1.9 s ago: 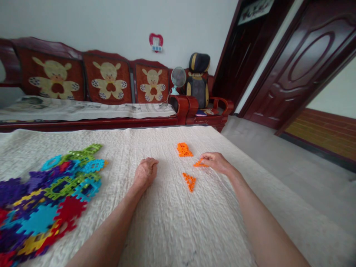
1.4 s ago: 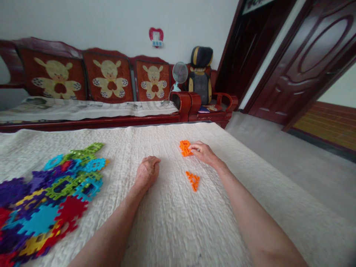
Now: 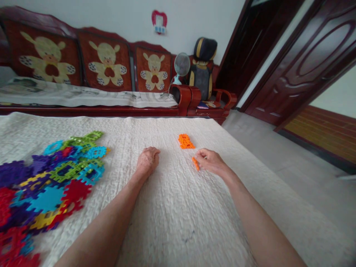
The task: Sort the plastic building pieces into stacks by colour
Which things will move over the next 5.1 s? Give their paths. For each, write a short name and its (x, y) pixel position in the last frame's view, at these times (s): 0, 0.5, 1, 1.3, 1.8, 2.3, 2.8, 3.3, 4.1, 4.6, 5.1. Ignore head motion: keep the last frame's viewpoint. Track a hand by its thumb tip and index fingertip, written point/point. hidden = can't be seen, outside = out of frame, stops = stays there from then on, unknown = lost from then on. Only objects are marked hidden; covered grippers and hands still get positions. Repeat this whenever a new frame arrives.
orange triangle piece: (196, 163) (194, 165) (191, 148) (187, 143) (186, 144) (186, 144) (186, 144) (186, 144) hidden hidden hidden
left hand: (156, 154)/(161, 154) (156, 154)/(160, 154) (156, 154)/(160, 154) (156, 154)/(160, 154) (156, 154)/(161, 154) (145, 181)/(149, 180) (58, 239)/(81, 223) outside outside outside outside
right hand: (197, 156)/(197, 157) (197, 163)/(189, 162) (196, 149)/(191, 146) (192, 146)/(189, 143) (193, 152)/(190, 148) (193, 182)/(188, 175) (130, 238)/(124, 225) outside outside outside outside

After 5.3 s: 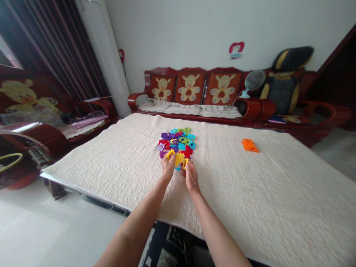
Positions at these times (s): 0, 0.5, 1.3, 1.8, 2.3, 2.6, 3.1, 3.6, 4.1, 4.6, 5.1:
yellow square frame piece: (186, 162) (199, 160) (220, 158) (221, 159) hidden hidden hidden hidden hidden hidden hidden
solid yellow square piece: hidden (192, 160) (213, 156) (213, 156) (213, 156) (213, 156) (213, 156) (213, 156) hidden hidden hidden
yellow square frame piece: (170, 154) (185, 153) (186, 149) (193, 156) (216, 155) (222, 159) (222, 160) (222, 160) hidden hidden hidden
solid yellow square piece: (179, 159) (186, 161) (188, 157) (193, 164) (194, 164) (194, 161) (193, 160) (195, 159) (212, 156) (222, 160) (222, 160)
solid yellow square piece: hidden hidden hidden hidden hidden hidden hidden (194, 163) (203, 164) (205, 167) (205, 167)
left hand: (176, 152)/(175, 154) (190, 155)/(190, 156) (191, 151)/(190, 149) (196, 158)/(197, 150) (196, 158)/(197, 155) (194, 155)/(195, 154) (193, 153)/(195, 153) (192, 152)/(196, 152) (183, 146)/(186, 143) (185, 152)/(185, 153) (184, 152)/(182, 151)
right hand: (187, 163)/(184, 161) (195, 158)/(194, 159) (215, 155)/(224, 148) (198, 156)/(195, 153) (216, 155)/(215, 153) (223, 155)/(226, 150) (196, 159)/(196, 156) (195, 159)/(196, 155) (213, 155)/(215, 153) (201, 168)/(202, 164) (205, 171)/(203, 166)

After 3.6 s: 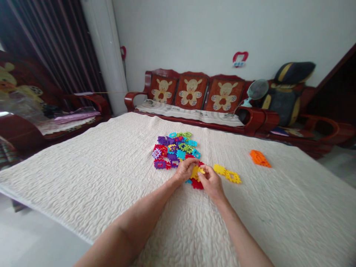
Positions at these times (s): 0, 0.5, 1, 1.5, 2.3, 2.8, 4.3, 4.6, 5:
solid yellow square piece: (197, 172) (219, 170) (232, 176) (232, 176) hidden hidden hidden hidden hidden
solid yellow square piece: (196, 177) (207, 179) (210, 183) (210, 184) (222, 170) (230, 173) hidden hidden hidden
yellow perforated square piece: hidden hidden hidden (184, 158) (184, 152) (201, 164) (240, 171) stops
left hand: (194, 163)/(199, 163) (183, 155)/(187, 151) (185, 161)/(185, 163) (184, 162)/(182, 159) (176, 150)/(177, 152) (194, 159)/(196, 161) (186, 162)/(191, 162) (185, 159)/(187, 159) (198, 155)/(197, 153)
right hand: (199, 172)/(200, 167) (221, 169)/(222, 165) (205, 184)/(206, 178) (209, 189)/(207, 181) (221, 169)/(220, 164) (208, 169)/(206, 163) (198, 175)/(194, 168) stops

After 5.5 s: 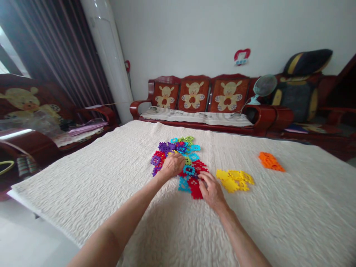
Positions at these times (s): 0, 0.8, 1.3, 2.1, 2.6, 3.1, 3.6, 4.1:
solid yellow square piece: hidden hidden hidden (178, 154) (195, 174) (199, 174) (219, 170) (251, 182)
right hand: (201, 180)/(197, 176) (201, 180)/(198, 177) (201, 181)/(197, 177) (202, 179)/(200, 173) (197, 177)/(201, 169) (201, 175)/(202, 170) (221, 170)/(221, 167) (248, 175)/(254, 168)

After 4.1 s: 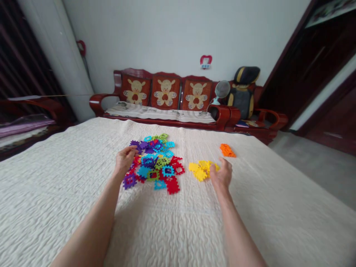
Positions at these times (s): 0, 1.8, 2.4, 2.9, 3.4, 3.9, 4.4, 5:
yellow square frame piece: hidden hidden (171, 167) (180, 163) (207, 163) stops
right hand: (213, 164)/(217, 158) (180, 175)/(176, 171) (177, 172)/(175, 170) (186, 167)/(184, 167) (214, 166)/(216, 163) (181, 174)/(177, 170) stops

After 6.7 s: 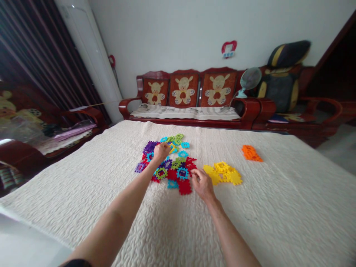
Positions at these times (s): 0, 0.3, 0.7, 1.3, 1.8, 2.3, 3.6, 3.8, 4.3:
thin yellow square frame piece: (172, 148) (193, 152) (195, 157) (195, 157) (188, 150) (182, 145) (193, 158) stops
left hand: (169, 149)/(169, 149) (186, 147)/(187, 149) (186, 147)/(185, 142) (172, 155)/(171, 150) (172, 157)/(173, 155) (173, 157)/(173, 155) (163, 146)/(167, 146) (178, 155)/(182, 153) (214, 188)/(214, 173)
right hand: (194, 175)/(190, 173) (201, 171)/(197, 170) (199, 171)/(196, 170) (198, 172)/(195, 171) (191, 155)/(188, 152) (183, 149)/(182, 151) (215, 176)/(213, 175) (217, 179)/(217, 173) (235, 174)/(237, 169)

